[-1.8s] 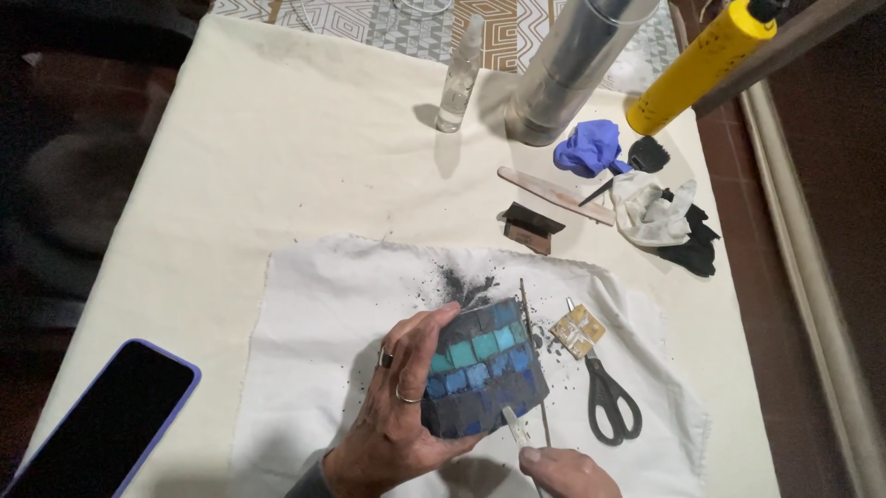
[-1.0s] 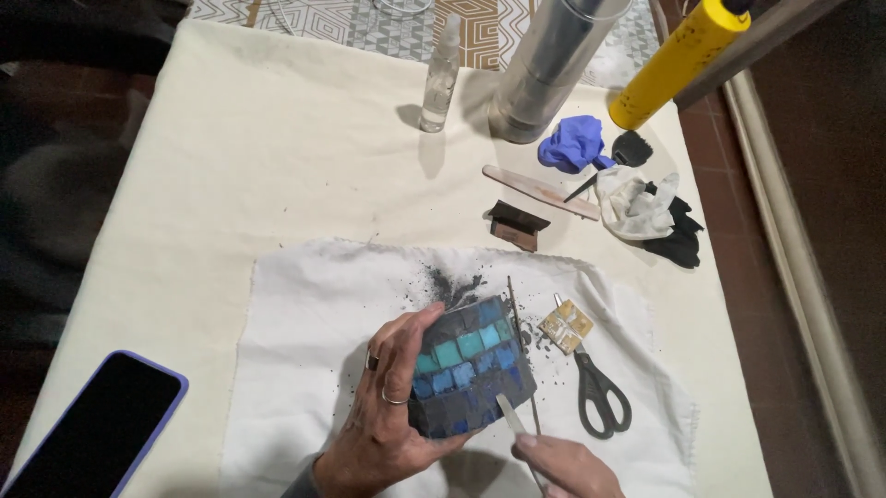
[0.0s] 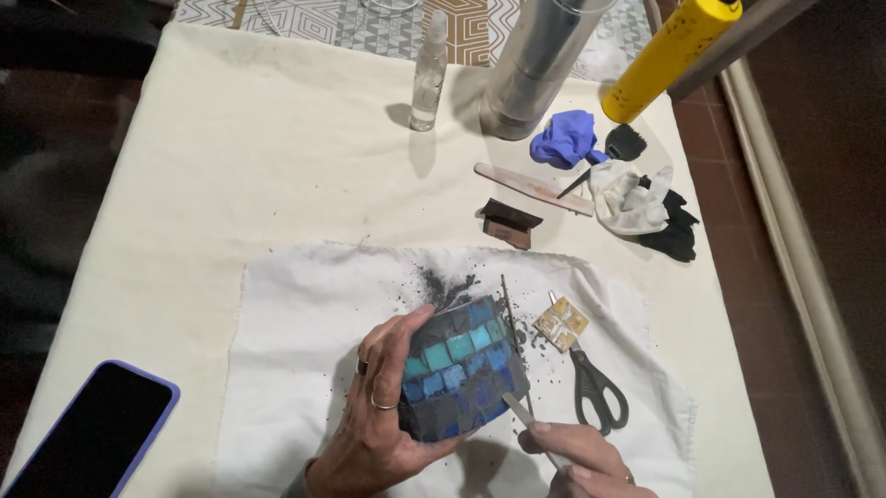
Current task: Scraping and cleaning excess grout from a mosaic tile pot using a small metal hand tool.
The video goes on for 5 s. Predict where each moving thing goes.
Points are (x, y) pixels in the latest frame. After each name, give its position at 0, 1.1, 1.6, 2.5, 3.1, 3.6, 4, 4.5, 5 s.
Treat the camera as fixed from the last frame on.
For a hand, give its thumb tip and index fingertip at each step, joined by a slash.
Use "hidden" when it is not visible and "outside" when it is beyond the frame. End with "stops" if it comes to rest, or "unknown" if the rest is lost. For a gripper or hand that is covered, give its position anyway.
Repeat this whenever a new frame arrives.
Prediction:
flat metal scraping tool: (534, 429) (528, 436) (543, 425) (539, 417) (537, 420) (507, 434) (507, 449) (511, 438) (503, 426)
right hand: (581, 456)/(557, 449) (569, 473)/(551, 463) (579, 463)/(585, 449) (579, 456)/(582, 448) (581, 456)/(582, 450) (533, 476)/(510, 442) (523, 475)/(506, 457) (527, 476)/(508, 451) (523, 468)/(502, 438)

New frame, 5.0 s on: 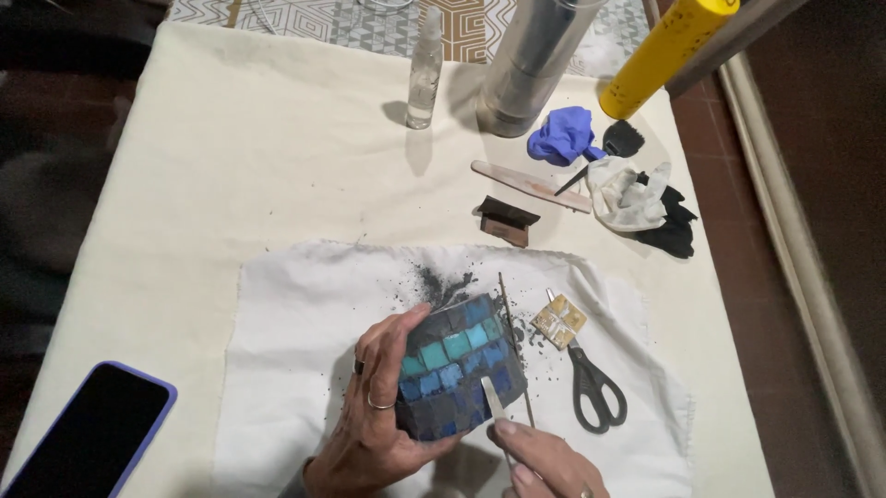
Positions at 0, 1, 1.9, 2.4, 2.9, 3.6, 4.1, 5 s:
blue mosaic tile pot: (455, 368) (459, 367) (386, 341) (461, 375) stops
flat metal scraping tool: (501, 422) (525, 446) (577, 401) (604, 379) (569, 332) (574, 338) (571, 340) (573, 345)
left hand: (470, 424)/(408, 326) (478, 418)/(415, 321) (463, 387)/(467, 435) (477, 431)/(397, 336) (485, 418)/(447, 356) stops
right hand: (522, 464)/(500, 434) (536, 483)/(525, 452) (584, 435)/(614, 428) (631, 373)/(634, 351) (587, 305)/(576, 273) (583, 313)/(583, 290) (581, 315)/(579, 289) (575, 322)/(576, 294)

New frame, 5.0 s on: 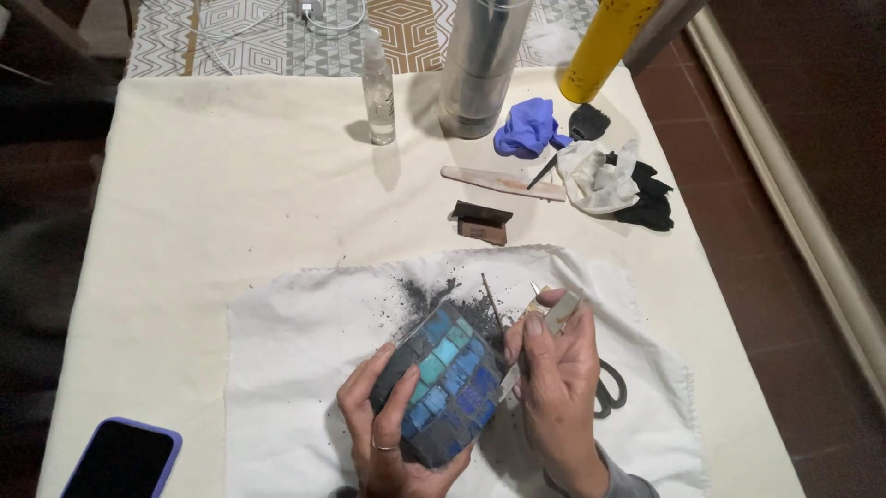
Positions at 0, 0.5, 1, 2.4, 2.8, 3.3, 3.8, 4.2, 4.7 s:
flat metal scraping tool: (537, 344) (548, 337) (541, 345) (533, 346) (532, 347) (536, 346) (535, 350) (538, 368) (541, 376)
left hand: (474, 424)/(416, 374) (470, 425)/(415, 370) (470, 424)/(410, 371) (468, 427)/(406, 371) (466, 423)/(402, 372) (466, 427)/(404, 372) (469, 426)/(402, 371) stops
right hand: (535, 321)/(534, 292) (553, 313)/(553, 290) (545, 321)/(547, 302) (534, 328)/(540, 306) (529, 333)/(534, 311) (537, 330)/(539, 304) (538, 333)/(538, 308) (540, 351)/(552, 325) (539, 360)/(555, 334)

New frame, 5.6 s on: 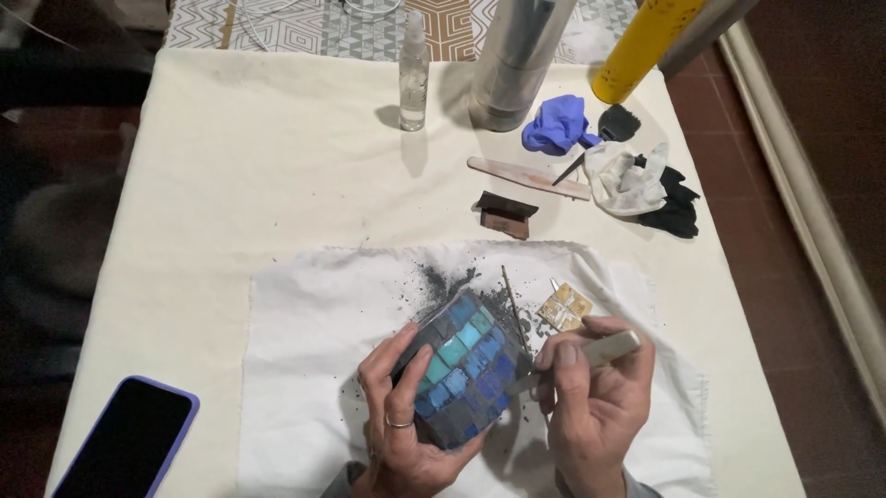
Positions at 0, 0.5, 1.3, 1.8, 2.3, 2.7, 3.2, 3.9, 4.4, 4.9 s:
flat metal scraping tool: (572, 362) (565, 358) (561, 366) (555, 362) (556, 359) (652, 374) (631, 395) (605, 421) (587, 331) (565, 336)
left hand: (491, 411)/(426, 350) (495, 410)/(426, 346) (486, 411)/(423, 348) (490, 412)/(425, 346) (491, 411)/(423, 347) (490, 412)/(426, 345) (493, 411)/(428, 347) (485, 405)/(429, 327) (482, 402)/(421, 350) (482, 402)/(433, 339)
right hand: (567, 349)/(590, 321) (559, 348)/(582, 326) (554, 357)/(565, 329) (552, 351)/(558, 328) (549, 348)/(553, 325) (651, 370)/(620, 368) (517, 450)/(530, 449) (605, 414)/(574, 414) (609, 311)/(595, 287) (572, 318)/(585, 288)

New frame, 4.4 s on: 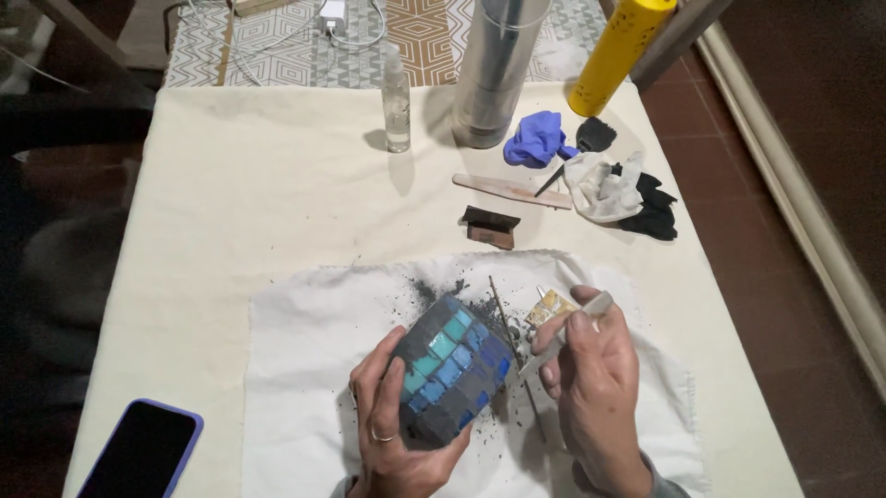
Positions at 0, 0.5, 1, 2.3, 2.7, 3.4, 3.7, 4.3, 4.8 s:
flat metal scraping tool: (565, 335) (543, 340) stops
right hand: (583, 315)/(571, 292) (548, 323)/(561, 293) (550, 323)/(564, 292) (545, 324)/(558, 297) (542, 330)/(556, 299) (546, 328)/(563, 296) (550, 325)/(567, 296) (541, 339)/(558, 303) (544, 330)/(561, 293)

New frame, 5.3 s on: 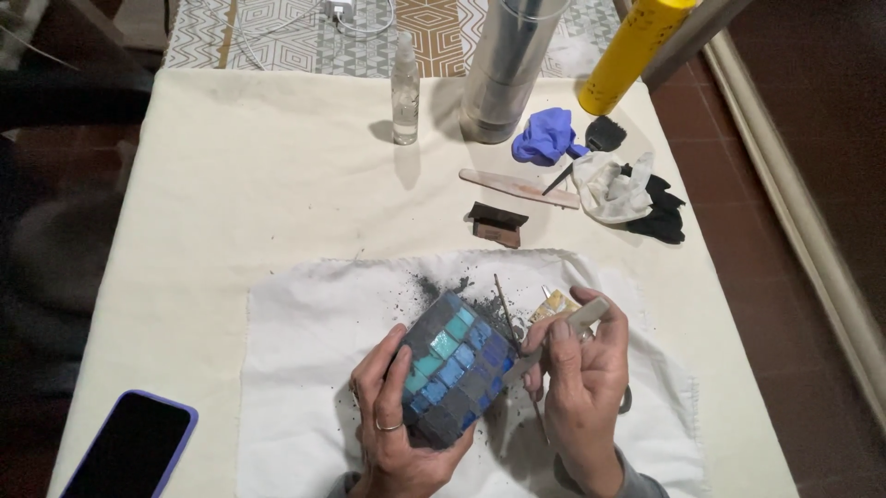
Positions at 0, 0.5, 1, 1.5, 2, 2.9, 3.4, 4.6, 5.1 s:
flat metal scraping tool: (555, 340) (555, 342) (550, 344) (548, 339) (545, 340) (548, 454) (595, 396) (551, 382) (546, 375)
right hand: (560, 326)/(575, 290) (559, 330)/(578, 295) (555, 330)/(570, 300) (555, 329)/(567, 299) (553, 328)/(562, 297) (533, 442)/(526, 448) (580, 387)/(567, 383) (545, 369)/(563, 355) (543, 358)/(559, 342)

